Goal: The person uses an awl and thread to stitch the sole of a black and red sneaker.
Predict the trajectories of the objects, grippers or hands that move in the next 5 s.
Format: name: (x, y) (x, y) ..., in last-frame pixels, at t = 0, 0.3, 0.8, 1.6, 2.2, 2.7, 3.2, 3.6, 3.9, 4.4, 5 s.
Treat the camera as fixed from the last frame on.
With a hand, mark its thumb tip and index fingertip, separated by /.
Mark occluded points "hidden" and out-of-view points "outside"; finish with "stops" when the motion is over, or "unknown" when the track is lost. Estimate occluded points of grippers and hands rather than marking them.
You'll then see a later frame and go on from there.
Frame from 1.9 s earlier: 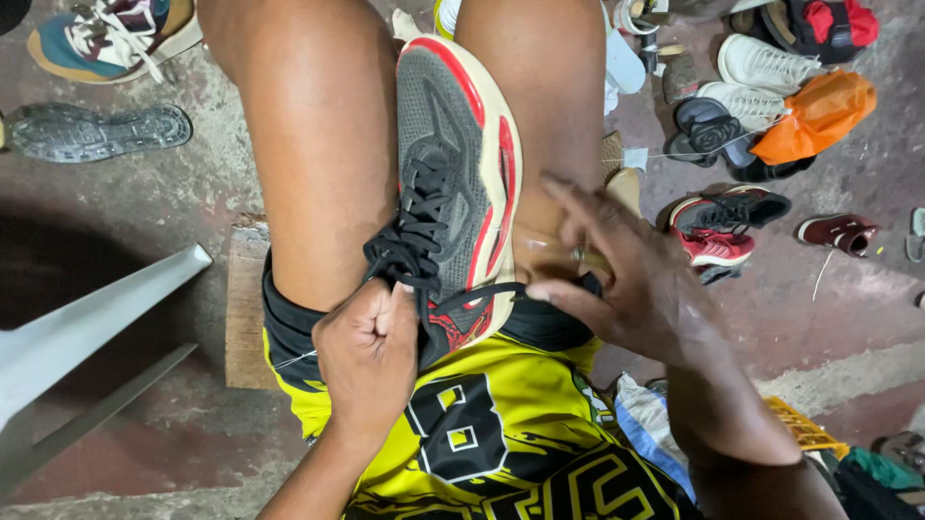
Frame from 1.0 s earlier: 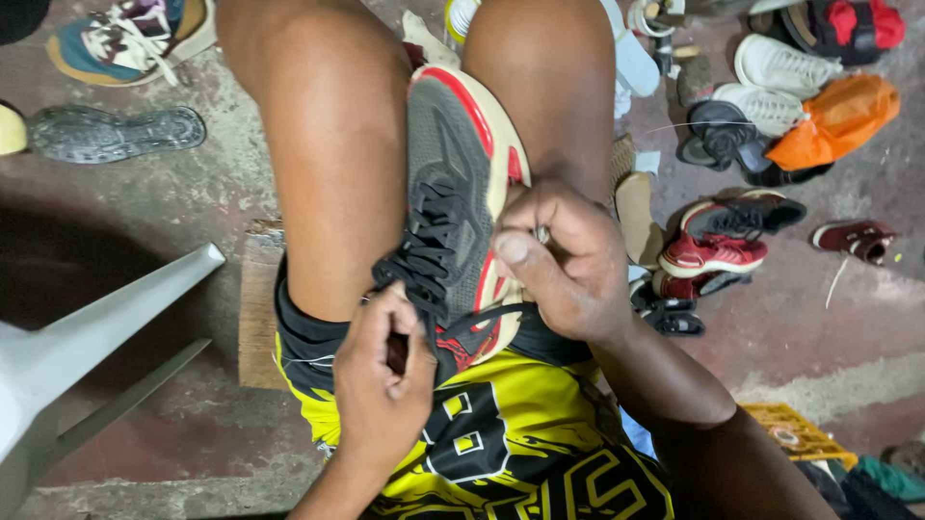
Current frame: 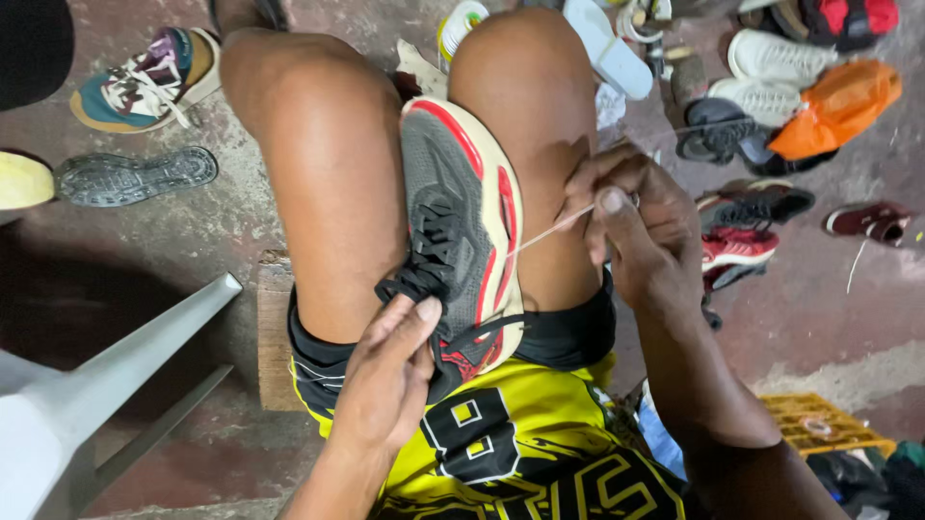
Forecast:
black and red sneaker: (457, 243) (456, 238) (451, 232) (458, 230) (460, 229) (456, 220) (458, 224) (455, 219) stops
wooden-handled awl: (624, 202) (593, 220) (542, 247) (524, 247) (509, 253) hidden hidden hidden (506, 243) (508, 234) hidden
white thread: (549, 233) (536, 240) (552, 218) (613, 150) stops
left hand: (426, 308)/(444, 288) (439, 301)/(457, 275) (457, 281)/(464, 258) (483, 309)/(490, 266) (478, 308)/(490, 260) (492, 285)/(494, 262) (496, 287)/(494, 276) (492, 284)/(490, 270) (490, 282)/(490, 273) (488, 279)/(482, 264) (487, 276)/(485, 259)
right hand: (612, 189)/(593, 197) (617, 212)/(591, 209) (553, 269)/(525, 235) (579, 294)/(541, 259) (575, 292)/(532, 269) (580, 280)/(526, 248) (565, 270)/(543, 253) (562, 262)/(520, 247) (548, 247)/(515, 233) (533, 238)/(516, 230) (527, 243)/(528, 232)

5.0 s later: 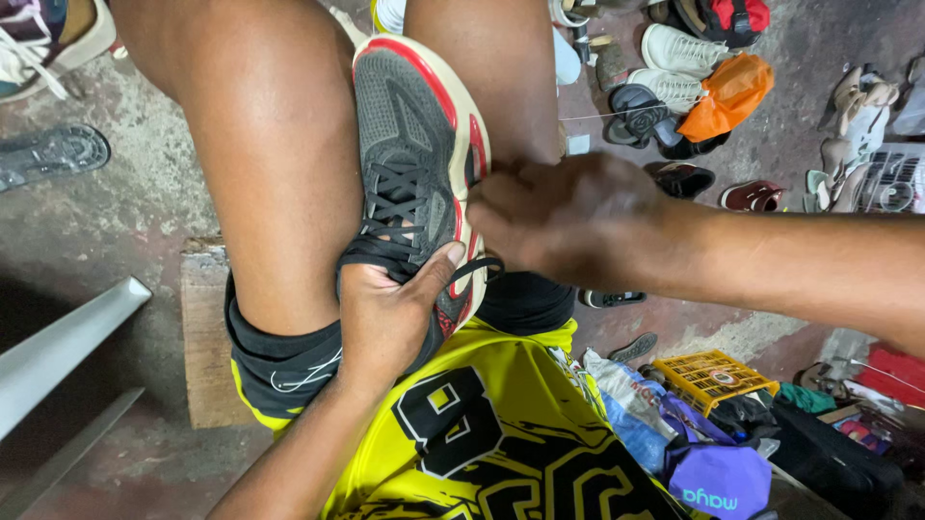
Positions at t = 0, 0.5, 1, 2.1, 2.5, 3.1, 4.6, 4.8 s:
wooden-handled awl: hidden hidden (553, 218) (568, 259) (561, 294) (561, 294) (530, 201) (517, 202)
white thread: (581, 117) (581, 117) (581, 117) (581, 117) (473, 235) (476, 234) (586, 91) (586, 91)
left hand: (460, 249)/(457, 231) (459, 247)/(455, 229) (452, 266)/(456, 246) (438, 284)/(428, 226) (438, 281)/(425, 225) (438, 287)/(427, 229) (459, 263)/(459, 234) (461, 262)/(458, 233)
right hand: (504, 212)/(505, 200) (509, 217)/(498, 196) (542, 234)/(520, 211) (524, 245)/(498, 195) (507, 230)/(490, 209) (493, 230)/(489, 208) (525, 208)/(507, 201) (535, 229)/(499, 204)

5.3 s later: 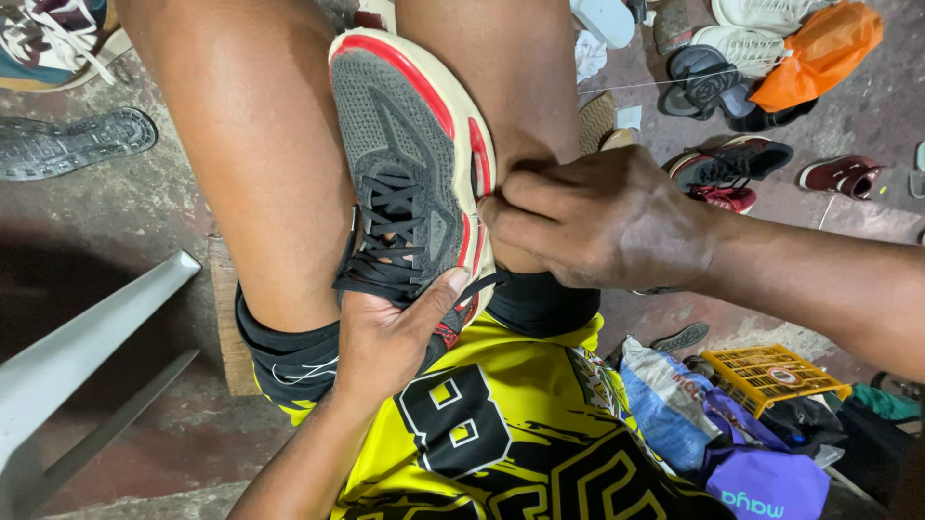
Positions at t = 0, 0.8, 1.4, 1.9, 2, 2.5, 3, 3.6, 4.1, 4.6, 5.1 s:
black and red sneaker: (416, 182) (414, 182) (432, 195) (432, 195) (432, 195) (431, 195) (415, 193) (415, 196) (413, 201) (418, 194) (404, 182)
wooden-handled awl: (486, 217) (500, 215) (526, 206) (507, 219) (503, 219) (507, 210) (544, 222) (566, 223) (500, 226) (499, 223) (489, 213)
white thread: (600, 92) (343, 308) (323, 337) (325, 352) (318, 356) (398, 322) (309, 345) (481, 219) (473, 231) (479, 230) (473, 220)
left hand: (461, 274)/(459, 244) (435, 322)/(438, 304) (216, 384)/(245, 401) (302, 375)/(295, 375) (372, 354)/(367, 349) (392, 334)/(379, 326) (393, 323)/(407, 331) (398, 290)/(394, 309) (403, 283)/(413, 244) (427, 268)/(434, 243) (423, 286)/(425, 259)
right hand: (532, 225)/(495, 200) (524, 222)/(503, 206) (537, 208)/(515, 191) (536, 217)/(515, 199) (534, 219)/(512, 200) (527, 216)/(517, 195) (519, 222)/(507, 197) (521, 230)/(505, 211) (517, 238)/(499, 227) (531, 242)/(502, 221) (536, 234)/(519, 209)

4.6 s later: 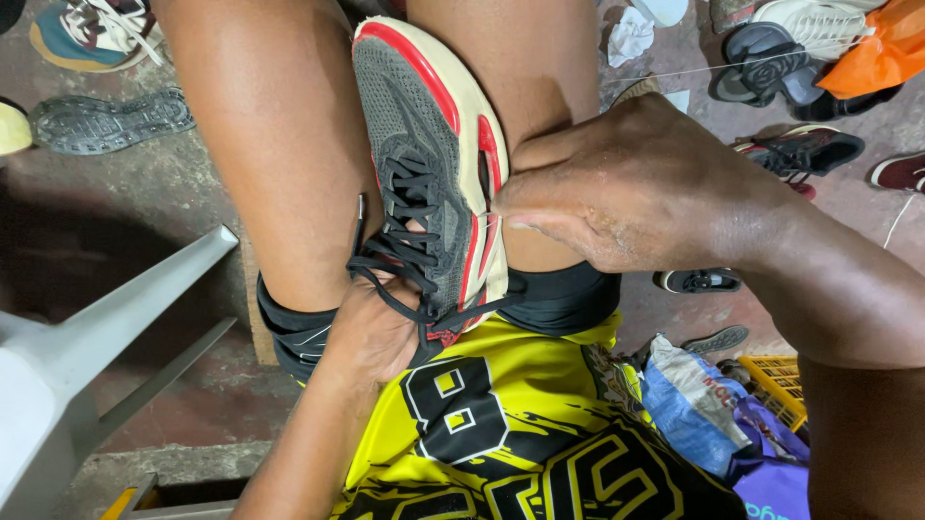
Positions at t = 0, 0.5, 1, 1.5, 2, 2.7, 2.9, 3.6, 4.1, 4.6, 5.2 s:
wooden-handled awl: (499, 214) (491, 204) (485, 203) (497, 203) (518, 213) (517, 214) (544, 223) (624, 229) (647, 248) (583, 234) (555, 252)
white thread: (488, 220) (484, 210) (482, 205) (490, 207) (486, 212) (555, 185) (535, 194) (518, 207) (535, 216) (482, 224) (486, 254)
left hand: (436, 257)/(445, 232) (433, 274)/(436, 247) (429, 259)/(438, 238) (421, 283)/(429, 261) (401, 262)/(399, 231) (477, 221)/(470, 203) (483, 220)/(481, 199) (462, 255)/(462, 179) (509, 228)/(511, 205) (444, 213)/(443, 208) (516, 287)/(494, 149)
right hand: (536, 234)/(505, 212) (544, 226)/(525, 199) (493, 218)/(515, 199) (515, 220)/(539, 195) (552, 240)/(550, 207) (586, 246)/(540, 208) (567, 243)/(548, 219) (642, 264)/(634, 220) (638, 274)/(625, 237) (556, 271)/(534, 236) (498, 265)/(499, 238)

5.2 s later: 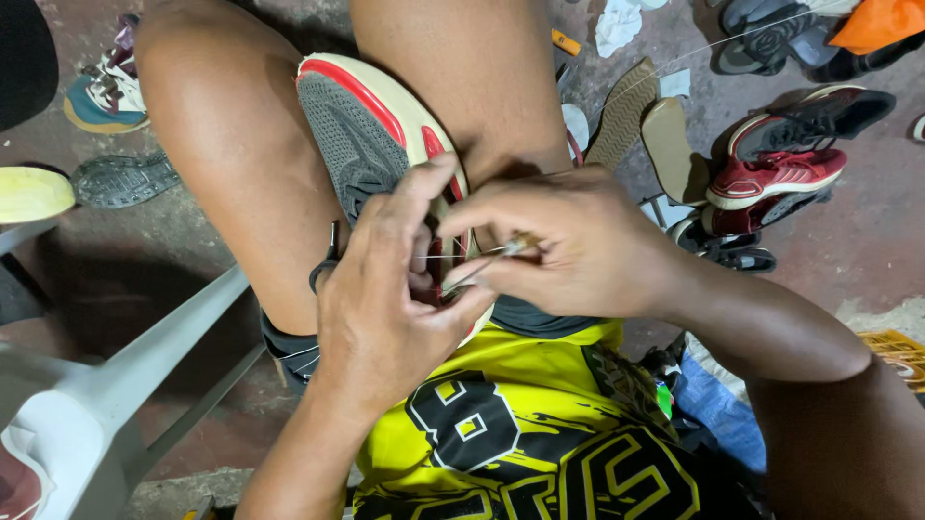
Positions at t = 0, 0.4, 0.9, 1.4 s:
black and red sneaker: (393, 195) (388, 199) (384, 200) (368, 245)
wooden-handled awl: (517, 247) (533, 244) (552, 239) (573, 235)
white thread: (451, 257) (530, 191) (537, 229) (474, 243)
left hand: (491, 286)/(438, 158) (518, 300)/(411, 145) (513, 304)/(408, 151) (299, 342)/(277, 308)
right hand: (465, 266)/(461, 240) (752, 59)/(756, 47) (797, 147)/(829, 93) (569, 254)/(541, 189)

